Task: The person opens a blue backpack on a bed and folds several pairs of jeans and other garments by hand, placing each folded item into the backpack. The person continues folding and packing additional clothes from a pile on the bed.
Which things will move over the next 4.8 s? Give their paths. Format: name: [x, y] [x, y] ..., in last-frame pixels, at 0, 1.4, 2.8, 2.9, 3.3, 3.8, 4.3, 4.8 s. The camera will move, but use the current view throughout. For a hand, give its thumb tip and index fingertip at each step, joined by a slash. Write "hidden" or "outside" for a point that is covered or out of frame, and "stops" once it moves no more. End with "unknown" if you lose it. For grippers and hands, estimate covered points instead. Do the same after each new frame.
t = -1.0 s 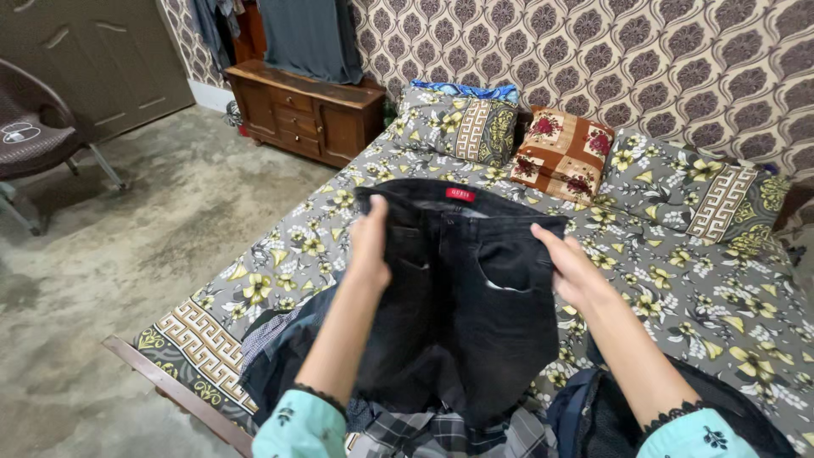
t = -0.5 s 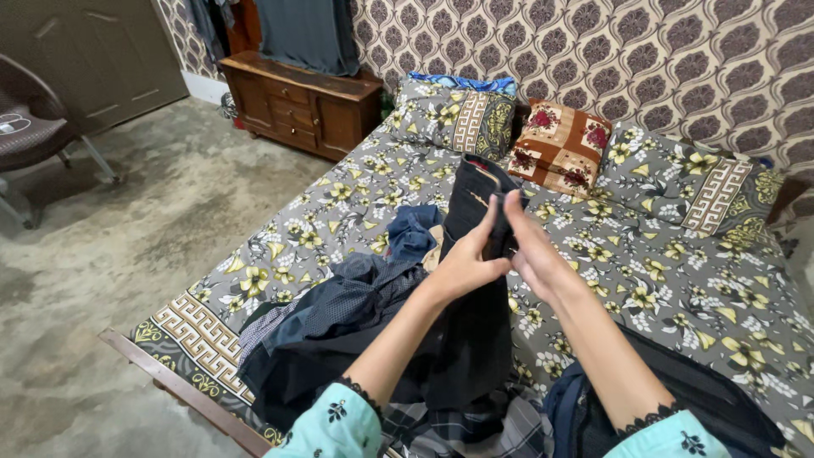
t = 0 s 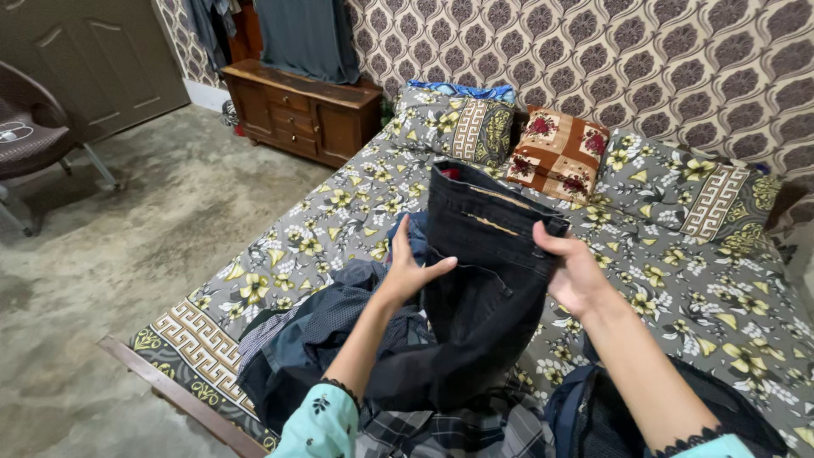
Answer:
black jeans: [481, 293] [482, 293] [493, 322] [491, 324] [487, 333] [488, 344] [497, 335] [522, 312]
left hand: [450, 264]/[404, 216] [435, 260]/[433, 229] [422, 266]/[452, 228] [431, 253]/[451, 223] [449, 255]/[441, 236] [482, 274]/[472, 254] [464, 252]/[450, 244] [457, 288]/[450, 283]
right hand: [537, 226]/[517, 223] [537, 285]/[538, 245] [583, 242]/[573, 229] [571, 260]/[562, 239] [554, 283]/[553, 251] [535, 313]/[536, 277] [527, 287]/[520, 289] [566, 241]/[554, 257]

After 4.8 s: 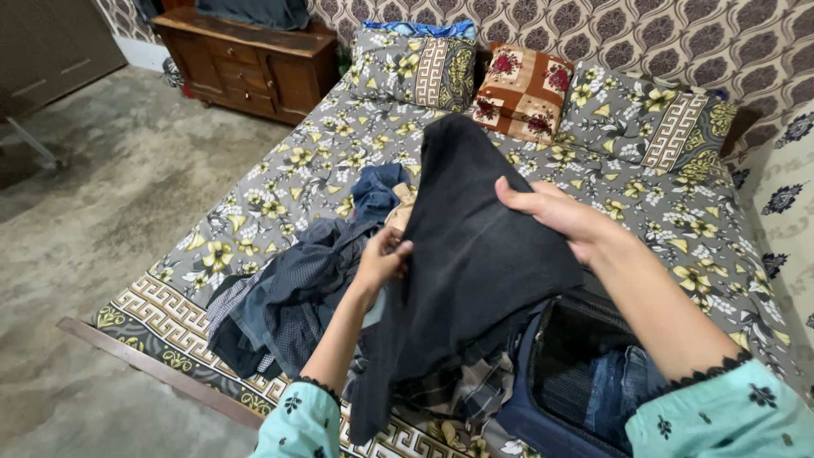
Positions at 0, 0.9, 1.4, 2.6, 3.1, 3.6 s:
black jeans: [471, 261] [466, 162] [399, 232] [444, 274] [453, 250] [486, 278]
left hand: [411, 244]/[406, 241] [419, 231]/[430, 213] [451, 276]/[466, 260] [437, 295]/[455, 279] [462, 264]/[432, 252] [421, 192]/[407, 206]
right hand: [499, 186]/[493, 204] [531, 65]/[495, 95] [423, 162]/[385, 191] [433, 385]/[425, 295] [465, 276]/[501, 242] [527, 250]/[556, 226]

